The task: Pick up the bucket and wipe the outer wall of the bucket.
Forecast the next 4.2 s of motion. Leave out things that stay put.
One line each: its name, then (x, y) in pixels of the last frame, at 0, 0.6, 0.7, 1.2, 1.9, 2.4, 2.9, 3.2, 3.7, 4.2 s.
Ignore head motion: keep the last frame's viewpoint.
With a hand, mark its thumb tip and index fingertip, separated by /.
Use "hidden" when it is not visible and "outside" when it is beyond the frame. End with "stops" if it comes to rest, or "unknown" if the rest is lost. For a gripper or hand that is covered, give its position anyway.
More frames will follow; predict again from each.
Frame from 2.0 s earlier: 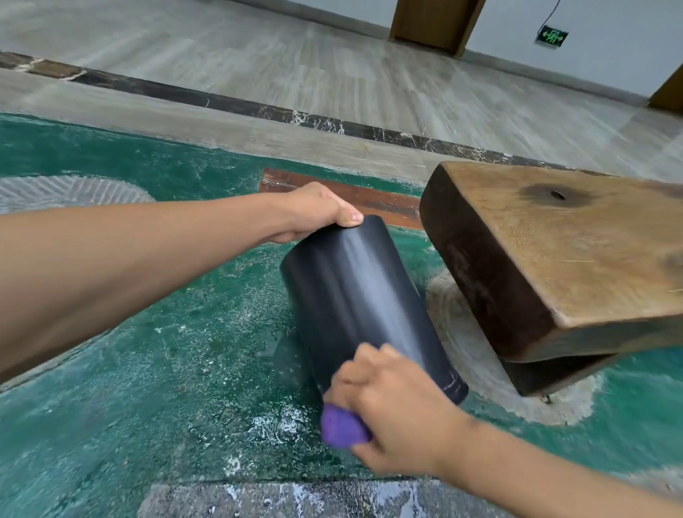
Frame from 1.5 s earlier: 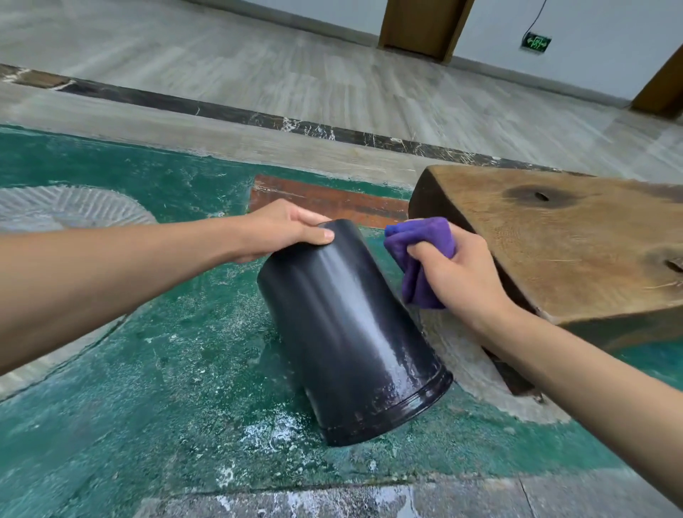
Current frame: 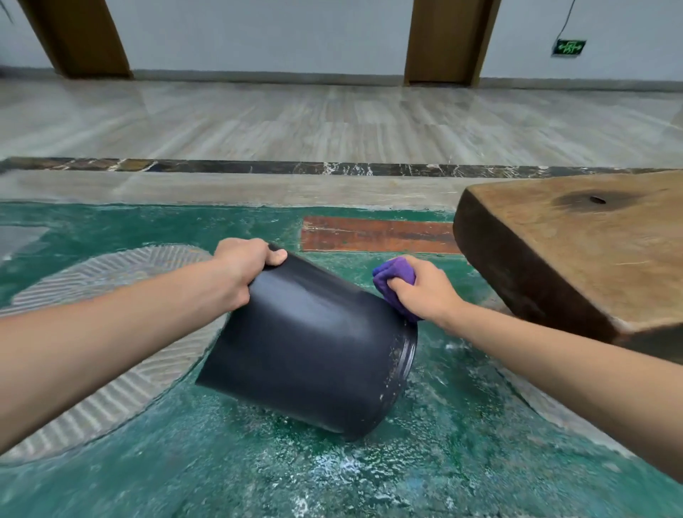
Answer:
black bucket: (312, 344) (312, 330) (312, 327) (307, 318) (296, 318) (297, 318) (321, 300) (327, 299) (311, 308) (307, 297)
purple towel: (393, 280) (376, 272) (376, 275) (381, 310) (355, 397) (369, 291) (392, 296) (385, 269) (294, 234) (365, 306)
left hand: (288, 257)/(278, 251) (307, 297)/(314, 259) (308, 292)/(314, 256) (317, 271)/(313, 239) (287, 269)/(273, 244) (279, 239)/(282, 245) (278, 252)/(297, 247) (280, 254)/(295, 247) (270, 254)/(283, 244) (274, 254)/(273, 236)
right hand: (395, 282)/(378, 277) (377, 284)/(364, 264) (380, 288)/(366, 263) (384, 331)/(375, 290) (361, 403)/(342, 368) (369, 283)/(365, 291) (393, 294)/(390, 305) (387, 265)/(383, 286) (283, 246)/(275, 232) (367, 305)/(360, 283)

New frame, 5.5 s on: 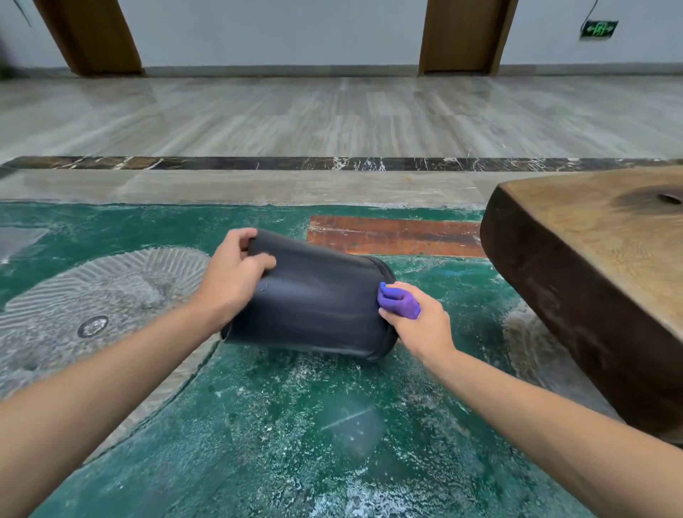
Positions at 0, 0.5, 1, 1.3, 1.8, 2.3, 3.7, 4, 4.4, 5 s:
black bucket: (312, 299) (305, 301) (299, 309) (325, 295) (301, 289) (283, 317) (278, 318) (277, 316) (266, 307) (265, 299)
purple towel: (398, 301) (383, 278) (304, 246) (263, 300) (408, 349) (410, 328) (368, 302) (357, 287) (344, 296) (337, 292)
left hand: (271, 258)/(260, 233) (243, 299)/(230, 265) (251, 295)/(246, 260) (239, 287)/(244, 255) (237, 269)/(235, 243) (255, 250)/(240, 212) (288, 260)/(232, 195) (261, 280)/(226, 219) (255, 260)/(210, 212) (239, 261)/(203, 218)
right hand: (381, 312)/(384, 289) (372, 277)/(373, 267) (295, 249)/(296, 253) (245, 310)/(241, 268) (409, 323)/(403, 326) (403, 299)/(401, 305) (353, 310)/(358, 278) (343, 295)/(346, 267) (333, 305)/(338, 274) (326, 301)/(330, 276)

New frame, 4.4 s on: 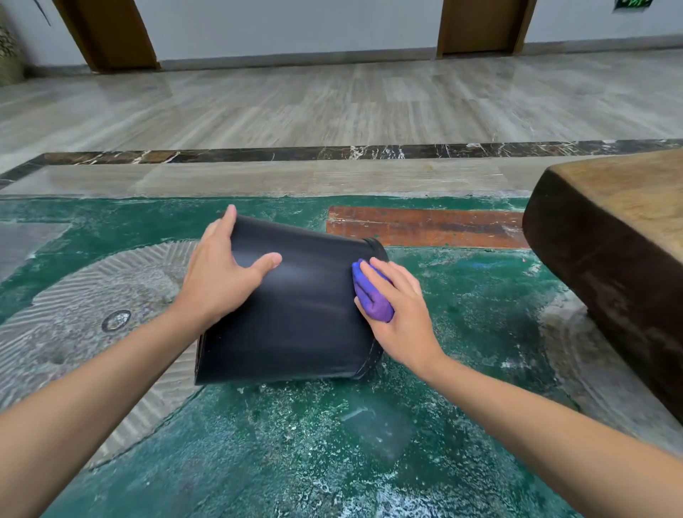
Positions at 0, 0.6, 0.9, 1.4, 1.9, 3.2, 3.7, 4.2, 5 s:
black bucket: (290, 304) (288, 295) (280, 295) (282, 291) (282, 275) (297, 299) (290, 312) (289, 332) (312, 369)
purple towel: (371, 292) (363, 287) (353, 282) (363, 291) (364, 270) (385, 389) (337, 234) (296, 279) (312, 287)
left hand: (278, 254)/(229, 203) (261, 255)/(222, 210) (228, 246)/(199, 217) (252, 244)/(207, 212) (249, 280)/(227, 220) (261, 246)/(214, 217) (195, 225)/(234, 230) (270, 238)/(283, 225) (310, 283)/(295, 246)
right hand: (359, 302)/(365, 268) (351, 297)/(355, 270) (343, 291)/(345, 265) (349, 301)/(353, 274) (352, 277)/(353, 256) (385, 364)/(380, 344) (318, 236)/(329, 207) (301, 283)/(305, 240) (333, 264)/(317, 239)

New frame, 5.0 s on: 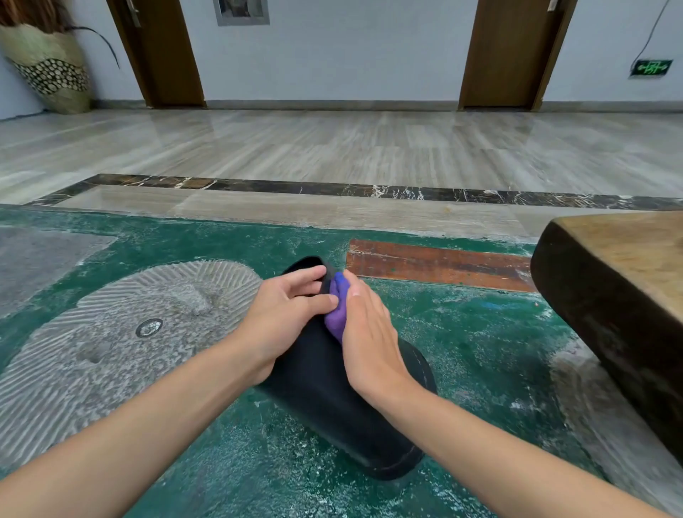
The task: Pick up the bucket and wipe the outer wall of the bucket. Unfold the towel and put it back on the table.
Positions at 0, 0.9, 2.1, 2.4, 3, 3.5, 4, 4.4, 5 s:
black bucket: (333, 379) (351, 402) (375, 409) (379, 412) (395, 343) stops
purple towel: (337, 308) (409, 295) (476, 328) (482, 324) (523, 223) hidden hidden hidden hidden
left hand: (338, 303)/(326, 271) (342, 371)/(382, 347) (340, 396)/(396, 397) (346, 414)/(401, 415) (483, 215)/(462, 190) unknown
right hand: (358, 289)/(344, 267) (399, 249)/(384, 274) (464, 331)/(455, 301) (467, 326)/(461, 293) (543, 201)/(507, 183) unknown

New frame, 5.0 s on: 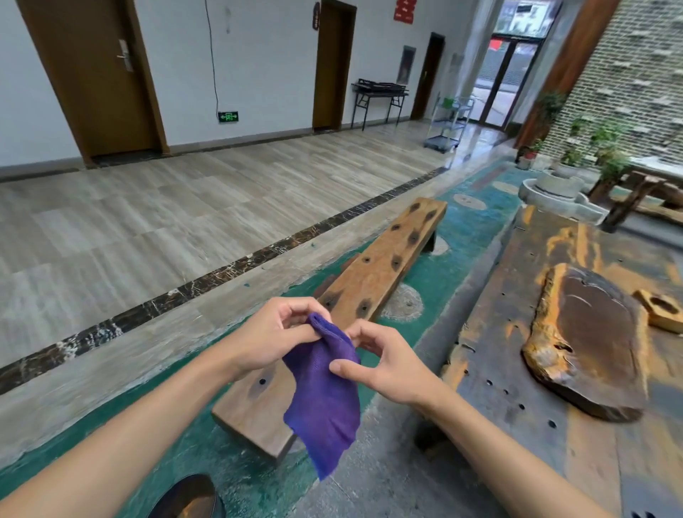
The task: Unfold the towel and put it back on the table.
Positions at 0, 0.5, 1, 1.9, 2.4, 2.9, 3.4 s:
purple towel: (322, 393) (336, 383) (363, 367) (517, 358) (544, 364) (517, 402) (519, 354)
left hand: (326, 330)/(329, 327) (324, 325)/(332, 318) (345, 306)/(353, 305) (484, 333)/(512, 326) (513, 338)/(518, 338) (487, 369)/(496, 373) (481, 346)/(490, 344)
right hand: (332, 362)/(339, 349) (354, 372)/(364, 370) (396, 374)/(400, 327) (551, 371)/(562, 369) (583, 370)/(573, 365) (555, 407)/(545, 407) (546, 387)/(539, 377)

